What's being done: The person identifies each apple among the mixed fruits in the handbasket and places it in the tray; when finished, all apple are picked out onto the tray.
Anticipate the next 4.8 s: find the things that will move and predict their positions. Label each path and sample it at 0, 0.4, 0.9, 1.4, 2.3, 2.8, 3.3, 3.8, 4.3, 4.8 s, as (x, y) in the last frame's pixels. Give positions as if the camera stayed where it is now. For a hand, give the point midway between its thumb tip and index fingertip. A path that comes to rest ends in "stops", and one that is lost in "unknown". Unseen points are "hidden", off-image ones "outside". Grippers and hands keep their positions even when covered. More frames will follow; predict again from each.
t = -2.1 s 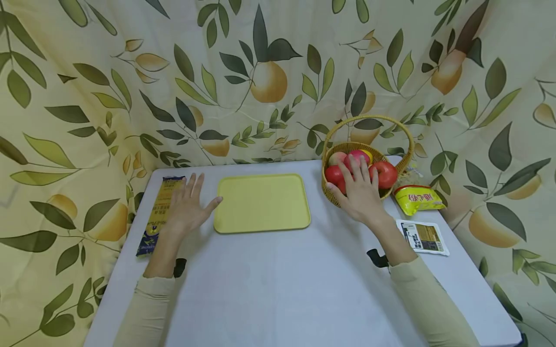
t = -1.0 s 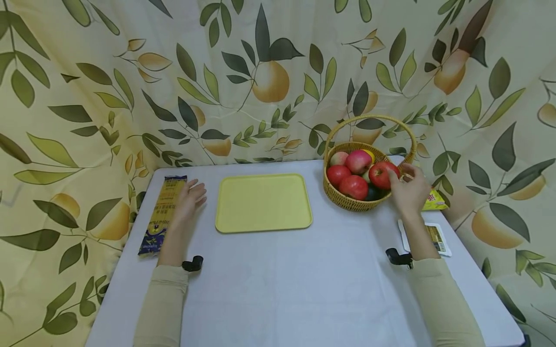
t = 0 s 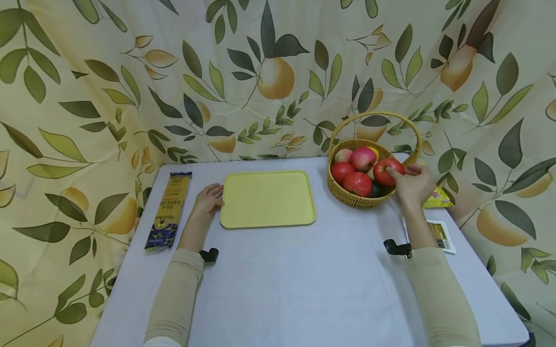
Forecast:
red apple: (387, 172) (385, 172) (381, 167) (371, 163) (342, 159) (326, 157) (315, 158) (303, 159) (293, 160) (284, 162)
right hand: (410, 165) (407, 165) (403, 160) (395, 155) (366, 150) (347, 148) (335, 149) (324, 149) (313, 151) (303, 153)

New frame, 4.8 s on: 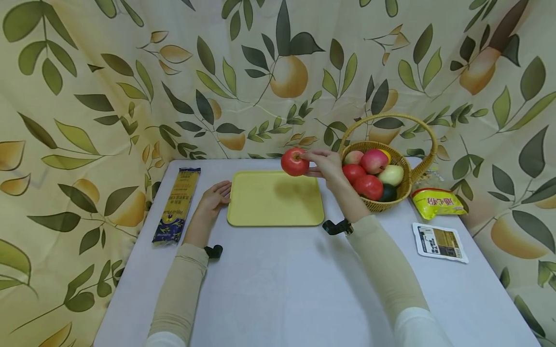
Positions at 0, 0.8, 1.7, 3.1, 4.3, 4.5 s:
red apple: (295, 162) (276, 167) (261, 172) (251, 179) stops
right hand: (314, 153) (293, 159) (276, 164) (268, 170) (307, 143) (321, 141)

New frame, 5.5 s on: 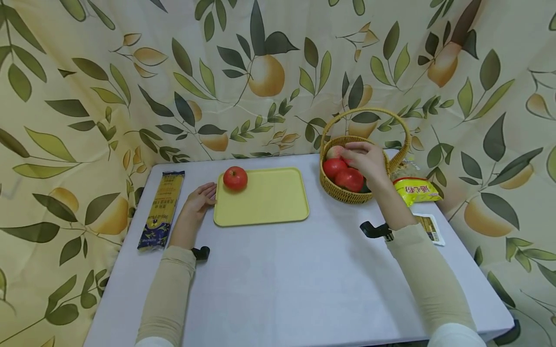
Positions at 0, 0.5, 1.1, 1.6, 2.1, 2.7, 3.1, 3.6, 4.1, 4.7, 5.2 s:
red apple with yellow top: (349, 180) (349, 180) (349, 180) (349, 179) (350, 176) (340, 168) (331, 163) (313, 160) (289, 160) (269, 165) (266, 173)
right hand: (353, 148) (364, 161) (359, 172) (360, 171) (364, 166) (360, 156) (351, 151) (335, 147) (310, 147) (289, 153) (285, 161)

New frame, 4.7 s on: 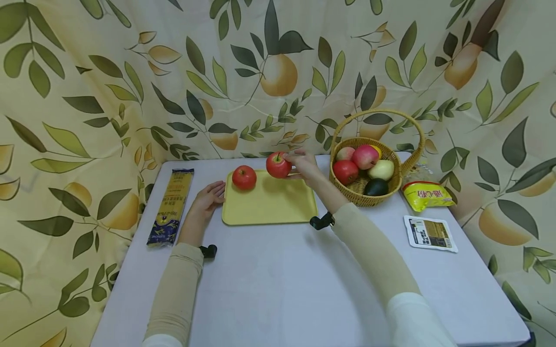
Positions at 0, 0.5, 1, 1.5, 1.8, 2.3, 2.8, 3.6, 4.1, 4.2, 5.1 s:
red apple with yellow top: (279, 165) (276, 173) stops
right hand: (299, 153) (294, 161) (293, 165) (302, 164) (319, 155) (348, 142) (373, 134) (381, 147) (381, 148) (381, 148) (377, 140)

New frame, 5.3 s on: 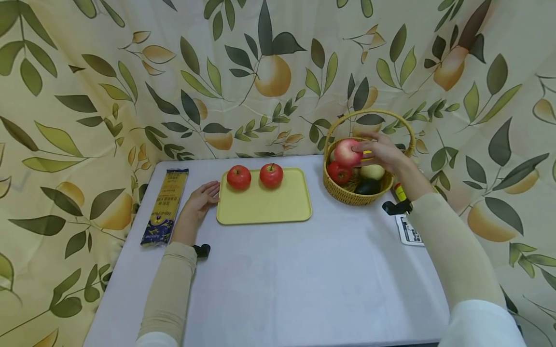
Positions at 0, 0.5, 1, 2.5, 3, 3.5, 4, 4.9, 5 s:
pink apple: (349, 153) (343, 161) (325, 169) (268, 182) (253, 192) (244, 197) (242, 202) stops
right hand: (365, 140) (358, 149) (339, 157) (279, 171) (263, 182) (256, 187) (253, 192) (266, 179) (269, 177)

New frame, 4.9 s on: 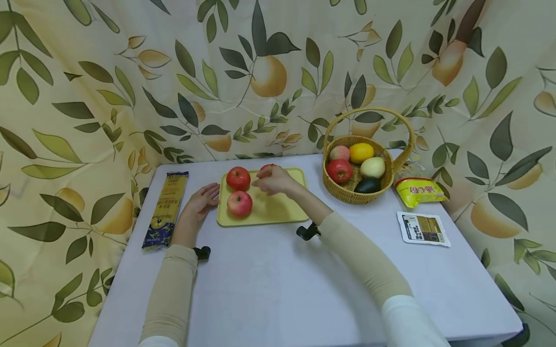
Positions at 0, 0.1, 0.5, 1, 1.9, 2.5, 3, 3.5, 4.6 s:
red apple: (340, 172) (340, 172) (340, 172) (340, 172) (340, 172) (340, 172) (339, 172) (338, 171) (340, 158)
right hand: (265, 180) (267, 178) (283, 167) (307, 156) (339, 148) (347, 153) (347, 164) (346, 159) (356, 146)

